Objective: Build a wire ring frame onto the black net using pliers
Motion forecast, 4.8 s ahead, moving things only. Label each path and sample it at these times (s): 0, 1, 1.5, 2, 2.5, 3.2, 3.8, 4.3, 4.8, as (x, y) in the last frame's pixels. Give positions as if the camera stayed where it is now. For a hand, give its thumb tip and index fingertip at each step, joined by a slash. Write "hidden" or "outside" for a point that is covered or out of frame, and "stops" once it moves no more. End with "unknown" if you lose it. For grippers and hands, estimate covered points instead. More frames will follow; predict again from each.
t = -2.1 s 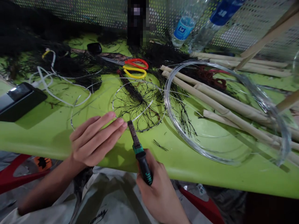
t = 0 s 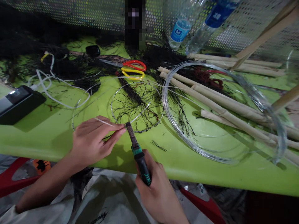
left hand: (123, 129)/(121, 131) (114, 131)/(123, 130) (118, 131)/(123, 132) (115, 132)/(122, 131) (117, 132)/(119, 133) (123, 129)/(118, 137) (112, 131)/(121, 135) (113, 130)/(117, 133) (118, 130)/(120, 131)

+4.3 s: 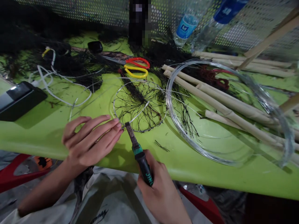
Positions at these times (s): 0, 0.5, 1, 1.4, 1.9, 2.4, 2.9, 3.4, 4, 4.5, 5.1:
left hand: (115, 129)/(120, 133) (121, 130)/(122, 130) (121, 132)/(124, 129) (121, 132)/(128, 130) (125, 129)/(121, 133) (117, 135)/(125, 139) (121, 129)/(124, 117) (123, 134)/(127, 120) (125, 133)/(124, 132) (122, 124)/(115, 122) (117, 130)/(123, 129)

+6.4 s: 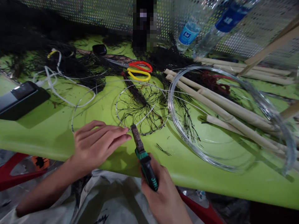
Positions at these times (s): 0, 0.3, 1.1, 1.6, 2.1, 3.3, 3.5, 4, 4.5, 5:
left hand: (125, 136)/(125, 134) (127, 129)/(123, 140) (120, 133)/(126, 131) (122, 137)/(126, 132) (120, 135)/(125, 138) (117, 134)/(124, 129) (118, 134)/(124, 131) (122, 133)/(123, 132) (119, 136)/(124, 132) (123, 134)/(123, 134)

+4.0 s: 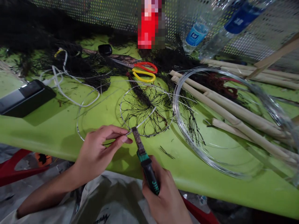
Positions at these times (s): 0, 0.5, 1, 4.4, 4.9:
left hand: (126, 135)/(127, 133) (123, 137)/(129, 134) (128, 135)/(127, 135) (125, 152)/(122, 148) (126, 126)/(127, 134)
right hand: (149, 180)/(142, 170) (148, 179)/(143, 175) (148, 180)/(143, 174) (144, 172)/(144, 176) unknown

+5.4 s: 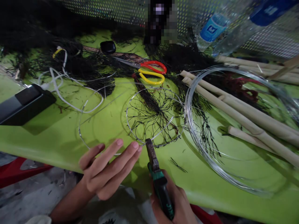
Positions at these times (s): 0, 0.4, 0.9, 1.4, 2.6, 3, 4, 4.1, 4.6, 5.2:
green and black pliers: (157, 175) (156, 175) (155, 175) (155, 174) (153, 175) (154, 174) (153, 173) (153, 173) (157, 169) (164, 173)
left hand: (130, 155)/(137, 156) (128, 148)/(134, 150) (132, 146)/(138, 148) (131, 147)/(136, 146) (133, 150)/(131, 147) unknown
right hand: (155, 192)/(150, 183) (156, 194)/(151, 185) (156, 192)/(148, 180) (156, 191)/(151, 187) (158, 193)/(150, 186) (158, 191)/(152, 190) (157, 193)/(150, 187) (157, 194)/(151, 188) (160, 195)/(154, 190) (167, 206)/(157, 192)

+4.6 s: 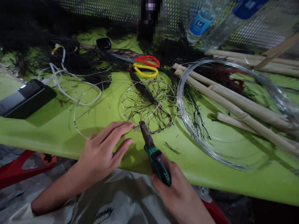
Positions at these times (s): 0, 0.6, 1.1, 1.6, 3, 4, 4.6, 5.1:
green and black pliers: (153, 152) (159, 151) (170, 127) hidden (154, 125) (152, 118) (172, 112) (205, 121)
bent silver wire loop: (136, 127) (135, 122) hidden hidden (130, 84) (133, 78) (129, 93) (127, 109)
left hand: (129, 138)/(134, 126) (124, 131)/(129, 129) unknown
right hand: (157, 173)/(151, 169) (162, 177)/(153, 168) (159, 152)/(150, 129) unknown

